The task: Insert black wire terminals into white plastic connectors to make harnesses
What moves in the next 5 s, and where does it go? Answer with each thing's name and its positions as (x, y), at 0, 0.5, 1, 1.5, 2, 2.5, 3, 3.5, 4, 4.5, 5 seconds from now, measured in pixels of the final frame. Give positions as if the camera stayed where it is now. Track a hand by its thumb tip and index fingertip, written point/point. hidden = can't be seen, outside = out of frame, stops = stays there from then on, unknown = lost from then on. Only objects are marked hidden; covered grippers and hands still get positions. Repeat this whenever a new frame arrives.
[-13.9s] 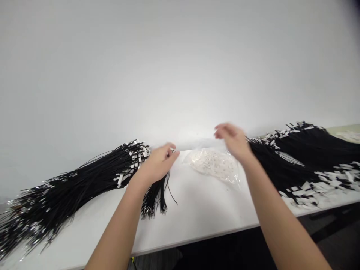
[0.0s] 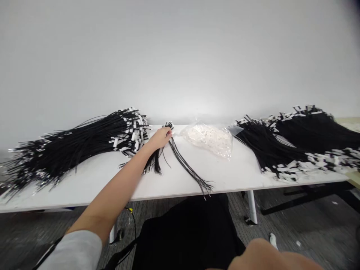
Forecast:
black wire harness: (186, 165) (186, 165) (186, 170) (183, 174) (179, 172) (168, 148) (166, 143) (171, 147) (173, 121) (172, 119) (170, 100)
white plastic connector: (185, 128) (179, 132) (174, 137) (176, 140) (177, 137) (165, 115) (163, 106) (164, 105) (154, 98) (151, 94) (144, 87)
left hand: (172, 134)/(172, 135) (180, 145)/(181, 146) (172, 139)/(172, 139) (174, 146)/(174, 143) (175, 139)/(178, 136) (170, 114)/(172, 113) (164, 103)/(166, 111) (163, 102)/(165, 110) (155, 97)/(154, 104) (151, 93)/(152, 101) (144, 87)/(145, 96)

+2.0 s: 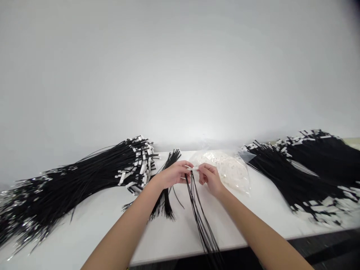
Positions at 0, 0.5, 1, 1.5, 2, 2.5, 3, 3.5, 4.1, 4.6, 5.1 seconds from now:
black wire harness: (200, 216) (188, 186) (186, 180) (192, 186) (191, 154) (191, 152) (190, 134) (186, 151) (201, 169) (201, 171) (198, 174)
white plastic connector: (192, 169) (183, 147) (180, 138) (181, 137) (171, 131) (171, 129) (165, 123) (168, 122) (188, 132) stops
left hand: (191, 172)/(194, 168) (187, 146)/(189, 145) (181, 136)/(182, 143) (181, 134)/(182, 141) (173, 130)/(171, 136) (171, 128)/(171, 135) (165, 122)/(165, 131) (169, 122)/(171, 129) (188, 131)/(190, 138) (189, 133)/(191, 140) (189, 135)/(190, 143)
right hand: (200, 167)/(200, 173) (191, 143)/(193, 147) (180, 153)/(180, 158) (192, 149)/(197, 152) (215, 131)/(216, 132) (224, 125)/(221, 124) (221, 133)/(217, 138) (218, 161)/(209, 154) (191, 142)/(191, 149) (190, 145)/(190, 153) (189, 147)/(188, 153)

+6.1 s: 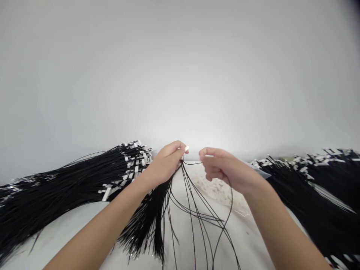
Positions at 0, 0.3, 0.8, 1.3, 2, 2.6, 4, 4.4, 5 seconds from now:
black wire harness: (195, 210) (191, 206) (190, 204) (191, 204) (190, 207) (188, 208) (192, 204) (195, 203) (194, 197)
right hand: (202, 158)/(206, 163) (258, 125)/(247, 130) (295, 119)/(288, 118) (209, 151)/(209, 153) (206, 153)/(206, 156) (208, 152)/(207, 154) (196, 168)/(197, 174) (192, 168)/(197, 178) (217, 146)/(217, 152)

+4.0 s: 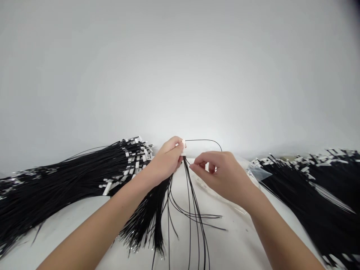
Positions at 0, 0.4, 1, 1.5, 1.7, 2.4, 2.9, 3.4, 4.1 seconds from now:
black wire harness: (192, 201) (196, 199) (196, 194) (190, 196) (191, 196) (191, 198) (190, 199) (190, 202) (190, 199)
white plastic connector: (184, 144) (184, 144) (184, 143) (183, 144) (184, 143) (186, 143) (187, 143) (192, 148) (184, 142)
left hand: (186, 143)/(184, 151) (187, 144)/(185, 151) (186, 143)/(183, 150) (184, 144)/(183, 151) (186, 143)/(184, 151) (189, 142)/(187, 150) (189, 142)/(188, 149) (194, 147)/(193, 156) (187, 141)/(185, 149)
right hand: (197, 165)/(198, 171) (194, 165)/(198, 175) (221, 142)/(220, 149) (326, 111)/(305, 112) (282, 117)/(277, 116) (214, 154)/(213, 160) (213, 154)/(213, 160) (210, 152)/(206, 152) (205, 162)/(202, 162)

